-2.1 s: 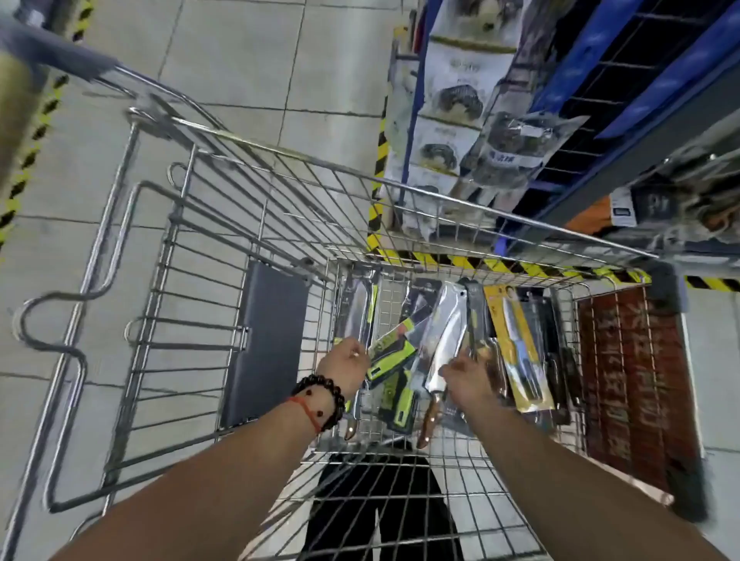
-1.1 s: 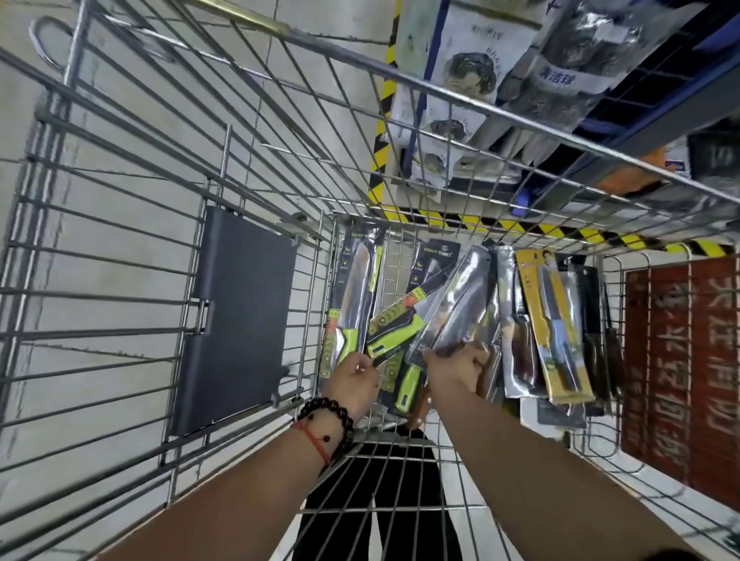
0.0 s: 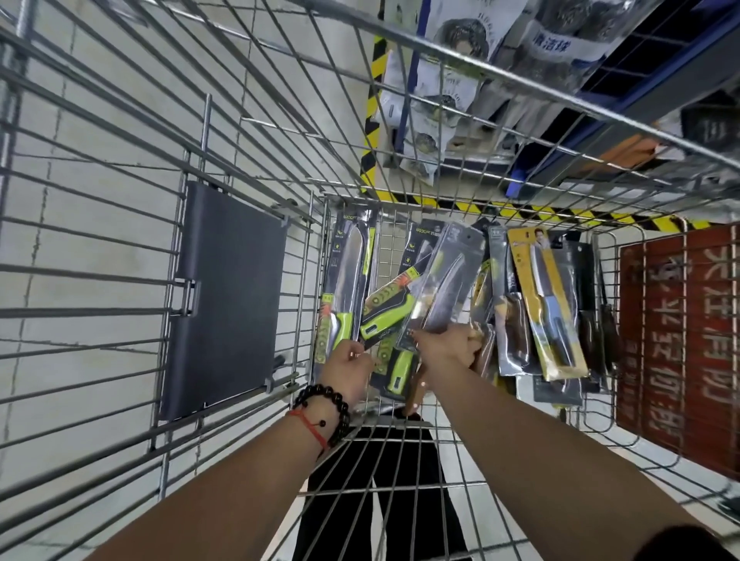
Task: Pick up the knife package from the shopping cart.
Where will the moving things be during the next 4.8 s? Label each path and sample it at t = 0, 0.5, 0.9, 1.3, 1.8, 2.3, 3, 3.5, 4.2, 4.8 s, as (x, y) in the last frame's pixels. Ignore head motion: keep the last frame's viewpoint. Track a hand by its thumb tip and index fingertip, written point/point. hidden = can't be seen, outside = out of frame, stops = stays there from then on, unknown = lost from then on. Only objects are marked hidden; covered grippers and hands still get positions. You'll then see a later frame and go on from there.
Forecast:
large wooden-handled knife in grey package: (439, 304) (423, 312) (368, 334) (319, 326) (305, 312) (307, 313) (307, 314) (310, 312) (352, 304) (360, 317)
large wooden-handled knife in grey package: hidden hidden hidden hidden hidden (345, 296) (351, 300) (360, 290) (408, 299) (380, 308)
green-handled knife in black package: (345, 291) (345, 291) (354, 284) (360, 280) (358, 299) (443, 291) (452, 304) stops
left hand: (365, 357)/(369, 352) (371, 344)/(366, 336) (379, 330)/(361, 315) (317, 329)/(316, 323) (305, 325)/(296, 317) (310, 325)/(301, 322) (310, 328)/(304, 325) (313, 328)/(307, 325) (350, 304)/(348, 311) (359, 288)/(356, 310)
right hand: (408, 327)/(464, 331) (400, 337)/(428, 328) (378, 350)/(372, 347) (349, 321)/(352, 323) (355, 316)/(375, 325) (419, 321)/(435, 303) (371, 292)/(389, 253) (356, 306)/(389, 267) (427, 294)/(431, 294) (395, 288)/(402, 274)

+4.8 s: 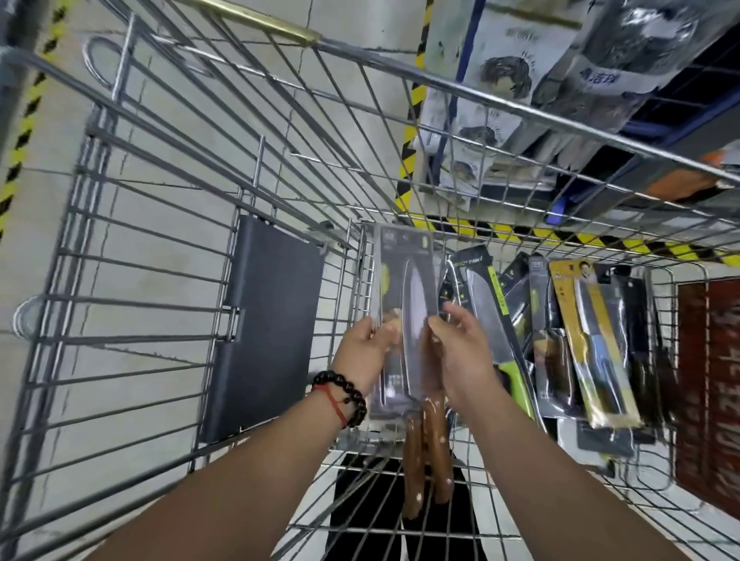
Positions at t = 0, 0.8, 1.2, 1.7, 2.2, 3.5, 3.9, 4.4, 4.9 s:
large wooden-handled knife in grey package: (414, 341) (381, 324) (382, 323) (379, 318) stops
green-handled knife in black package: (490, 333) (490, 333) (490, 333) (490, 333) (481, 341) (470, 360) (437, 359) (386, 365) (383, 357)
green-handled knife in black package: (453, 319) (453, 319) (453, 319) (453, 319) (481, 377) (414, 356) (442, 363) hidden hidden
green-handled knife in black package: (448, 338) (448, 338) (448, 338) (448, 338) (448, 338) (448, 338) (448, 338) (453, 345) (464, 346)
left hand: (394, 318)/(390, 341) (360, 337)/(369, 328) (376, 345)/(377, 340) (447, 353)/(446, 345) (451, 357)/(451, 355) (415, 333)/(379, 315) (447, 315)/(413, 322) (399, 347)/(382, 347) (394, 357)/(382, 351)
right hand: (430, 320)/(437, 305) (383, 341)/(396, 336) (392, 345)/(396, 337) (493, 368)/(531, 352) (487, 369)/(505, 377) (461, 387)/(460, 370) (435, 393)/(441, 351) (459, 343)/(475, 339) (461, 348)/(482, 341)

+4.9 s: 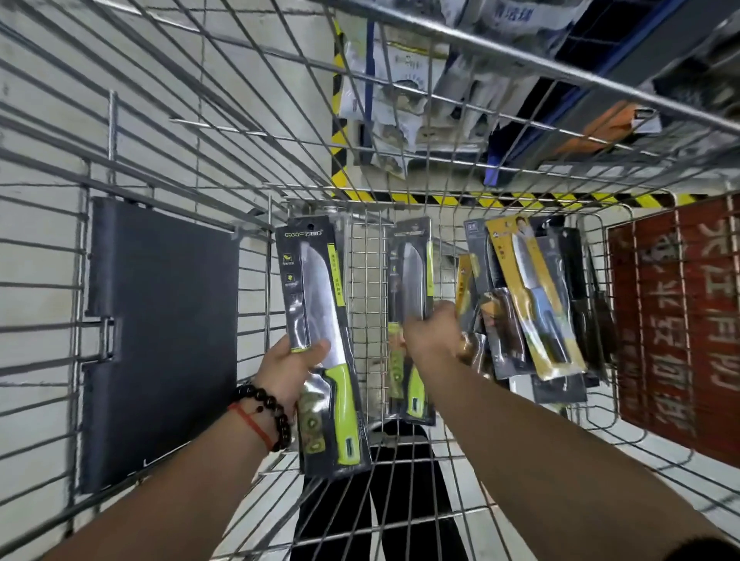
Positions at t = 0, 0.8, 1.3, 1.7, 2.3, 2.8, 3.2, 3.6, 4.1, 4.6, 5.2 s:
green-handled knife in black package: (321, 345) (386, 336) (370, 342) (372, 350) (355, 358) (371, 359) (383, 357) (376, 351) (383, 346) (408, 342) (394, 340)
green-handled knife in black package: (412, 318) (392, 342) hidden hidden hidden hidden hidden hidden hidden (453, 337) (439, 335)
blue knife in yellow package: (534, 296) (534, 296) (542, 297) (534, 290) (503, 288) stops
blue knife in yellow package: hidden hidden hidden (470, 343) (456, 341) (575, 305) (558, 311) (553, 307) (579, 301) stops
small serrated knife in grey package: hidden (468, 313) (456, 343) (435, 328) (411, 325) stops
small serrated knife in grey package: (495, 301) (495, 301) (503, 305) (496, 303) (473, 295) stops
left hand: (335, 343)/(323, 338) (395, 309)/(343, 312) (385, 318)/(331, 306) (377, 331)/(329, 319) (366, 334)/(316, 330) (375, 340)/(326, 332) (387, 336)/(338, 326) (382, 329)/(330, 326) (386, 327)/(358, 327) (404, 336)/(407, 350) (387, 331)/(369, 297)
right hand: (409, 321)/(430, 310) (387, 316)/(393, 302) (468, 378)/(491, 364) (446, 387)/(490, 377) (449, 395)/(458, 373) (560, 354)/(587, 343) (561, 354)/(599, 367) (559, 350)/(577, 337) (615, 357)/(625, 360) (425, 334)/(437, 302) (416, 357)/(422, 322)

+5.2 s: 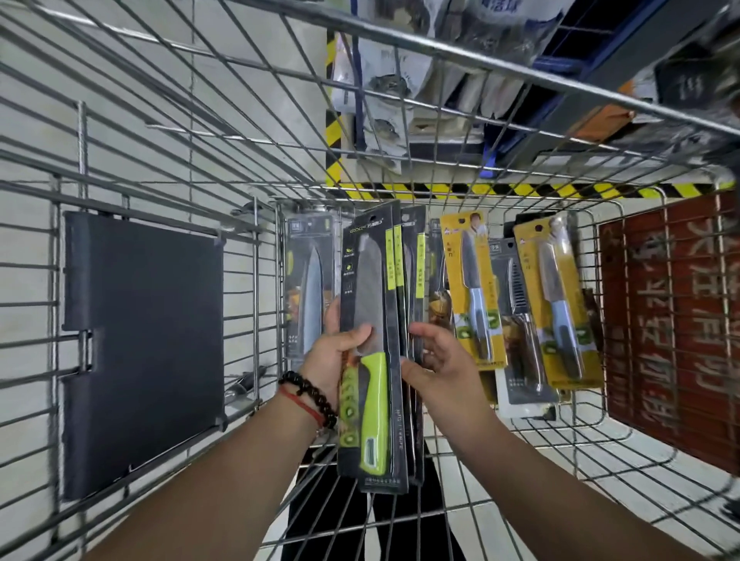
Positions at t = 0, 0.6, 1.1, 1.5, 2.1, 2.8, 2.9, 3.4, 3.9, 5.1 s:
green-handled knife in black package: (372, 345) (358, 342) (348, 353) (332, 346) (323, 358) (344, 352) stops
green-handled knife in black package: (399, 345) (387, 336) (378, 353) (357, 346) (351, 339) (368, 336) (367, 334) (368, 336) (367, 335) (373, 338)
green-handled knife in black package: (415, 341) (413, 334) (407, 346) (375, 335) (369, 335) (385, 340) (384, 338) (386, 339) stops
blue knife in yellow package: (473, 290) (473, 290) (473, 290) (473, 290) (473, 290) (473, 290) (473, 290) (486, 299) (505, 295) (481, 296)
blue knife in yellow package: (557, 301) (557, 301) (557, 301) (557, 301) (557, 301) (580, 295) (587, 291) hidden hidden hidden
small serrated knife in grey package: (520, 318) (520, 318) (520, 318) (520, 318) (520, 318) (541, 317) (558, 310) (552, 313) (546, 317) (597, 318)
knife package with white card: hidden hidden hidden hidden hidden (520, 340) (520, 340) (547, 304) (567, 301) (594, 281)
left hand: (371, 332)/(354, 298) (344, 314)/(355, 327) (343, 320)/(354, 327) (343, 322)/(344, 343) (339, 354)/(311, 334) (359, 355)/(337, 337) (357, 356)/(341, 337) (359, 353)/(341, 333) (361, 351)/(349, 339) (360, 359)/(351, 334)
right hand: (397, 359)/(403, 325) (404, 350)/(397, 331) (392, 356)/(402, 307) (373, 363)/(383, 305) (452, 341)/(482, 290) (540, 326)/(596, 281) (577, 326)/(619, 278) (483, 382)/(499, 339) (553, 374)/(560, 302) (545, 385)/(554, 391)

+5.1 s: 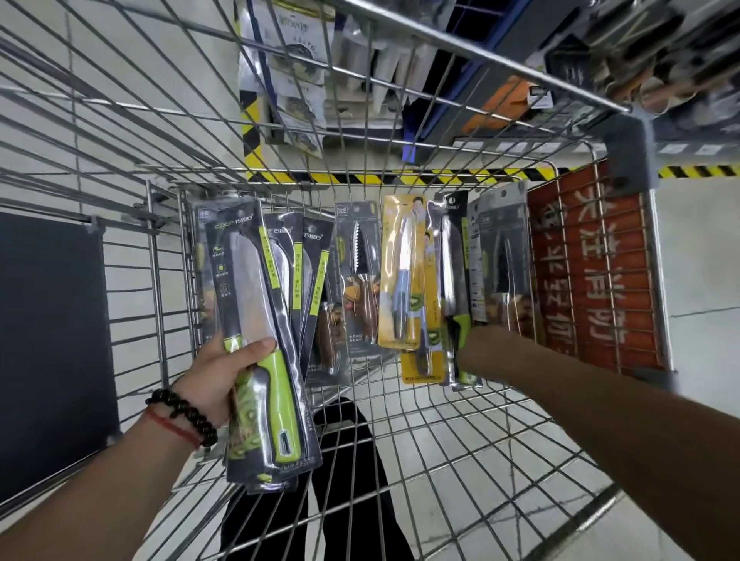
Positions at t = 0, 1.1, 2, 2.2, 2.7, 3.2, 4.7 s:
green-handled knife in black package: (261, 341) (272, 342) (288, 322) (264, 318) (242, 321) (234, 320) (322, 307)
green-handled knife in black package: (453, 289) (452, 298) (353, 315) (314, 318) (285, 317) (273, 306) (296, 313)
small serrated knife in grey package: (328, 315) (328, 315) (328, 315) (328, 315) (328, 315) (341, 300) (357, 291)
small serrated knife in grey package: (361, 279) (361, 279) (361, 279) (361, 279) (361, 279) (367, 272) (385, 290)
small serrated knife in grey package: (505, 283) (492, 282) (454, 292) stops
knife package with white card: (499, 249) hidden (454, 265) stops
left hand: (274, 347)/(268, 323) (293, 346)/(264, 316) (316, 312)/(286, 286) (306, 315)/(274, 293) (260, 289)/(244, 300) (249, 297)/(240, 302) (307, 291)/(294, 255)
right hand: (464, 352)/(474, 357) (441, 369)/(467, 343) (367, 394)/(355, 353) (310, 390)/(330, 313) (293, 322)/(299, 298) (334, 324)/(323, 294) (390, 295)/(393, 287)

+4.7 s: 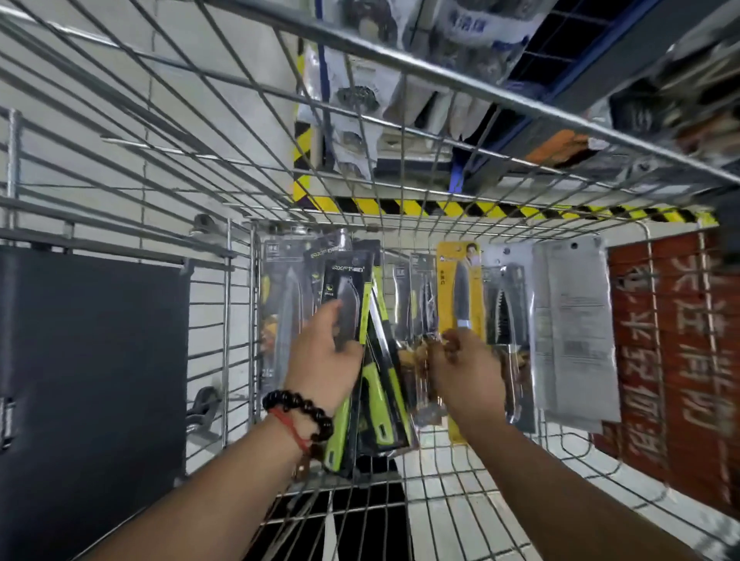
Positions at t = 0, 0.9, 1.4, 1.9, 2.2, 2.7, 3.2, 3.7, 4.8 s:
green-handled knife in black package: (342, 359) (370, 357) stops
blue knife in yellow package: (460, 322) (424, 358) (421, 388) (425, 375) (461, 382) (409, 381) (426, 390) (427, 389) (427, 361)
blue knife in yellow package: hidden hidden hidden hidden hidden hidden (476, 338) (473, 339) (446, 361)
blue knife in yellow package: hidden (486, 366) (466, 350) (486, 367) (484, 372) (413, 378) hidden hidden hidden
small serrated knife in grey package: (509, 345) (509, 345) (509, 345) (509, 345) (509, 345) (476, 351) hidden hidden (492, 338)
knife package with white card: (511, 312) (511, 312) (511, 312) (511, 312) (511, 312) (498, 318) (486, 325) (486, 328) hidden
left hand: (354, 335)/(344, 296) (459, 335)/(400, 333) (431, 368)/(379, 340) (432, 362)/(400, 325) (474, 336)/(468, 343) (419, 367)/(386, 330) (456, 374)/(400, 329) (446, 371)/(415, 334) (457, 344)/(413, 330)
right hand: (438, 344)/(440, 335) (497, 366)/(489, 371) (458, 405)/(477, 356) (478, 400)/(493, 372) (479, 419)/(500, 400) (499, 373)/(534, 352) (495, 372)/(498, 375) (477, 380)/(494, 376) (523, 385)/(517, 340)

